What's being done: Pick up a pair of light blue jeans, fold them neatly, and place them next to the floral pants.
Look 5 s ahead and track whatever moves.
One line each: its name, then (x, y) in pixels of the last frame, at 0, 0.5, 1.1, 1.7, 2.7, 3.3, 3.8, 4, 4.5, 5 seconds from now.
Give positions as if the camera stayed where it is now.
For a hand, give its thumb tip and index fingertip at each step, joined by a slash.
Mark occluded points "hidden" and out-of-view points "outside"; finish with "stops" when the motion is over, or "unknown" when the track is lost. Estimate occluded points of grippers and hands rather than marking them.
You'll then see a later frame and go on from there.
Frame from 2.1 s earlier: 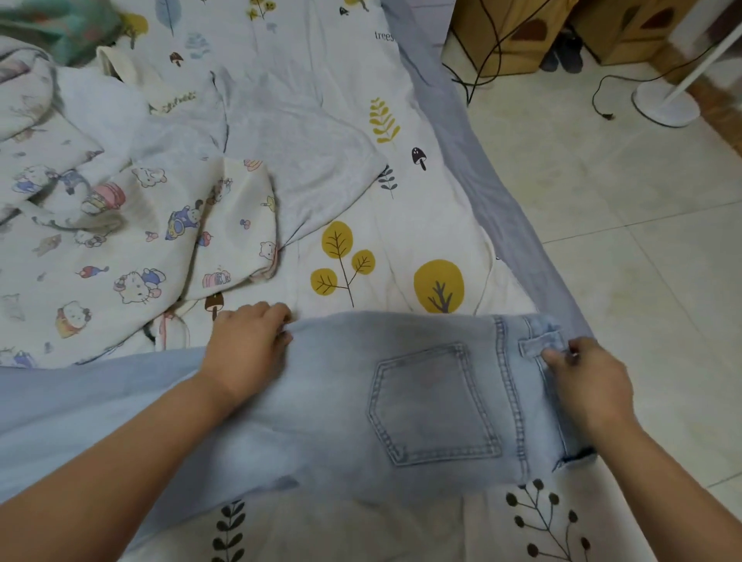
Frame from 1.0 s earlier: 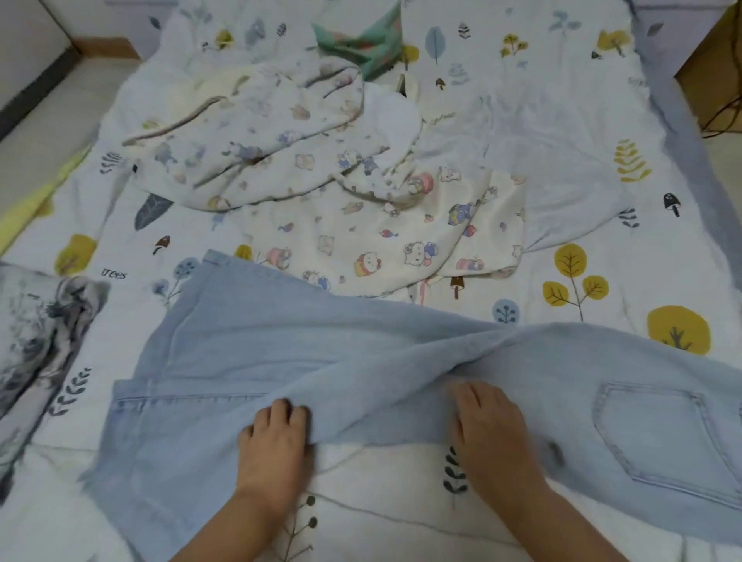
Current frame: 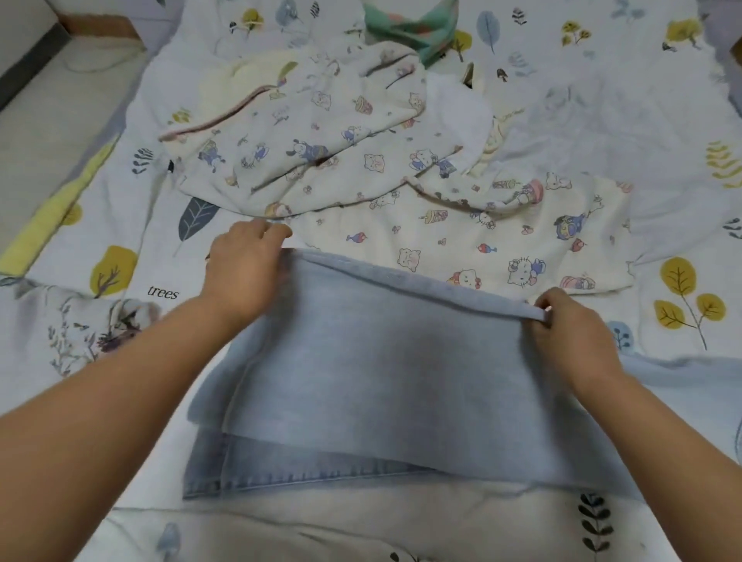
light blue jeans: (464, 382) (463, 387) (457, 386) (405, 414) (295, 402) (395, 390) (434, 404) (438, 394) (463, 412) (498, 420)
left hand: (274, 259)/(280, 236) (236, 361)/(218, 375) (226, 396)/(203, 421) (216, 438)/(193, 437) (128, 424)/(106, 446) (245, 410)/(229, 384) (363, 423)/(362, 389) (445, 489)/(434, 432) (402, 561)/(415, 480) (581, 472)/(563, 411)
right hand: (527, 316)/(535, 312) (459, 378)/(469, 336) (432, 397)/(437, 359) (352, 324)/(359, 304) (221, 283)/(239, 261) (329, 382)/(349, 336) (510, 433)/(511, 394) (570, 481)/(610, 427) outside/(613, 487) outside

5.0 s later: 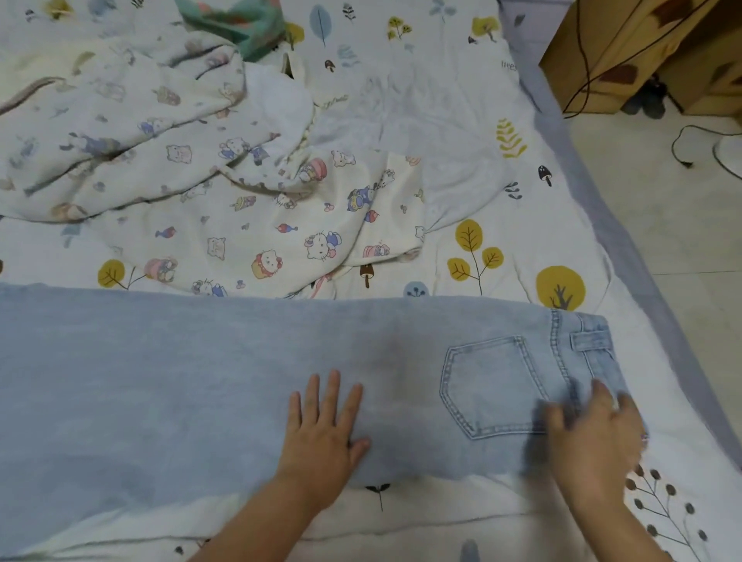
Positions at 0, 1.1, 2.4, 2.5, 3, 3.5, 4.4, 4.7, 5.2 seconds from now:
light blue jeans: (296, 388) (297, 380) (328, 383) (330, 382) (230, 399) (218, 390) (285, 388) (238, 371) (188, 395)
left hand: (368, 420)/(352, 368) (374, 414)/(358, 383) (420, 418)/(413, 371) (411, 390)/(405, 359) (290, 350)/(285, 331) (210, 358)/(191, 358) (370, 288)/(363, 282) (356, 330)/(337, 286) (269, 355)/(257, 304)
right hand: (550, 407)/(594, 388) (426, 285)/(448, 255) (626, 363)/(628, 356) (620, 339)/(624, 332) (270, 516)/(281, 434) (383, 460)/(379, 396) (413, 443)/(415, 460) (388, 422)/(406, 386) (328, 398)/(354, 389)

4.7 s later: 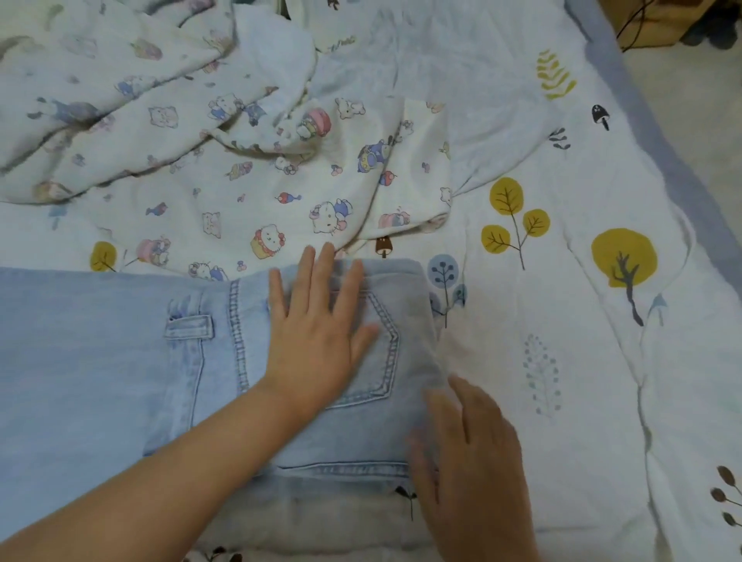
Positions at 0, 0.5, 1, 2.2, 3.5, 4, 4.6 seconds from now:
light blue jeans: (232, 371) (186, 393) (207, 392) (259, 376) (292, 393) (283, 390) (252, 378)
left hand: (372, 316)/(347, 264) (274, 346)/(256, 288) outside (335, 452)/(341, 404) (199, 421)/(172, 398) (190, 436)/(168, 426) (102, 412)/(96, 441)
right hand: (413, 429)/(434, 383) (343, 395)/(373, 380) (219, 441)/(254, 411) (334, 355)/(331, 367) (375, 301)/(405, 263) (194, 250)/(206, 246) (194, 273)/(200, 229)

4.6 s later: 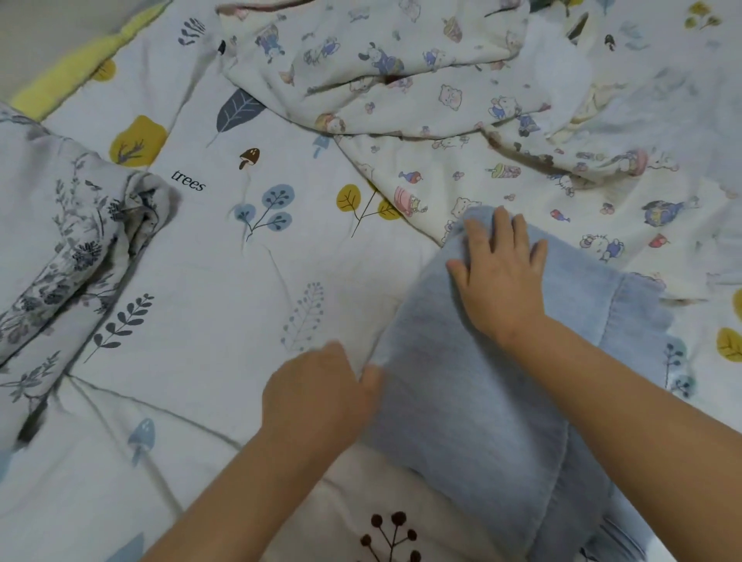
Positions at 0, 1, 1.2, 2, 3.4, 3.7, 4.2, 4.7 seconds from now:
light blue jeans: (510, 382) (523, 394) (514, 392) (525, 423) outside outside outside outside
left hand: (377, 350)/(350, 370) (435, 397)/(413, 333) (418, 340)/(382, 299) (430, 360)/(410, 332) outside outside outside outside
right hand: (456, 255)/(473, 216) (476, 351)/(500, 305) (582, 384)/(656, 361) (615, 426)/(693, 400) outside outside outside outside

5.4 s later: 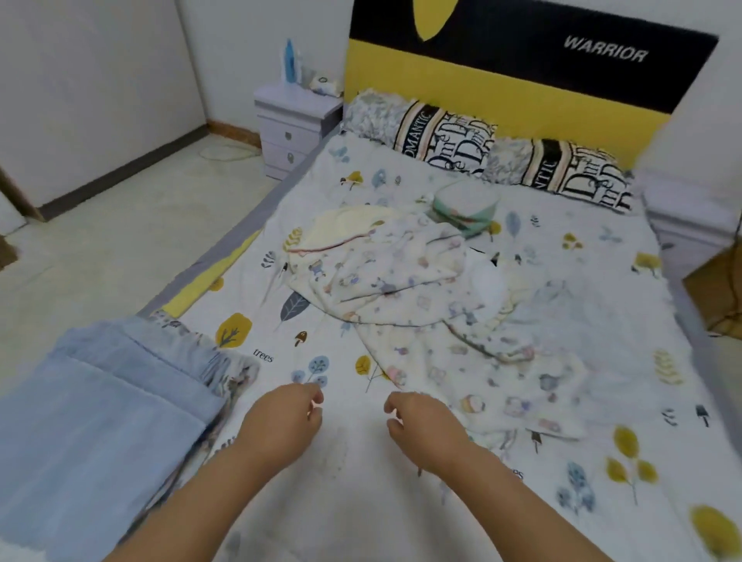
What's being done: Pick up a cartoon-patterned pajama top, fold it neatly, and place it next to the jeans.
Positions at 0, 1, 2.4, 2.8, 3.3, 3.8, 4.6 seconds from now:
cartoon-patterned pajama top with pink trim: (383, 272) (377, 274) (583, 350) (568, 302) (545, 365) (545, 370) (480, 368)
left hand: (319, 394)/(325, 384) (364, 309)/(371, 279) outside outside unknown
right hand: (388, 409)/(382, 395) (455, 359)/(466, 334) outside outside unknown

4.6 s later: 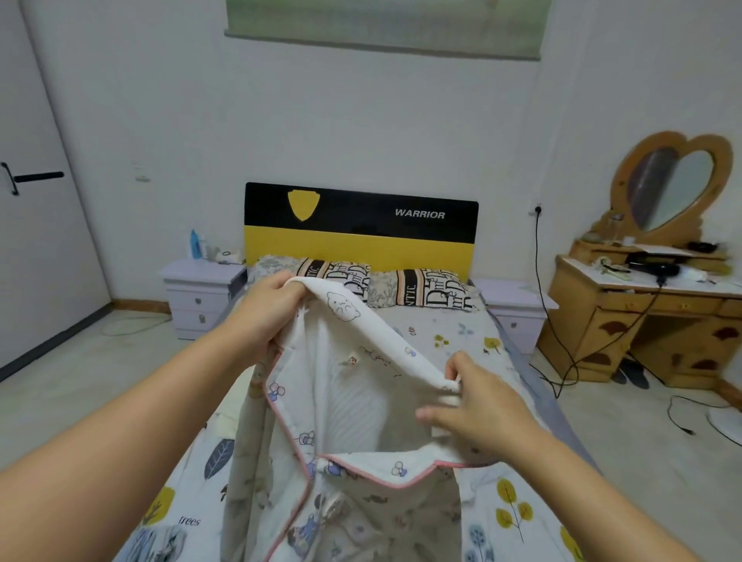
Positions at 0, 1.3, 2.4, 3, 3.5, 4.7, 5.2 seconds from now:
cartoon-patterned pajama top with pink trim: (354, 458) (381, 466) (412, 515) outside (376, 538) outside outside
left hand: (305, 285)/(316, 292) (285, 405)/(297, 385) (269, 383)/(275, 382) (239, 410)/(237, 399) (299, 475)/(292, 480) outside/(286, 544) outside
right hand: (415, 408)/(450, 390) (473, 340)/(464, 352) (552, 395)/(555, 402) (529, 443)/(533, 455) (451, 490)/(454, 499) (494, 525)/(496, 513) outside

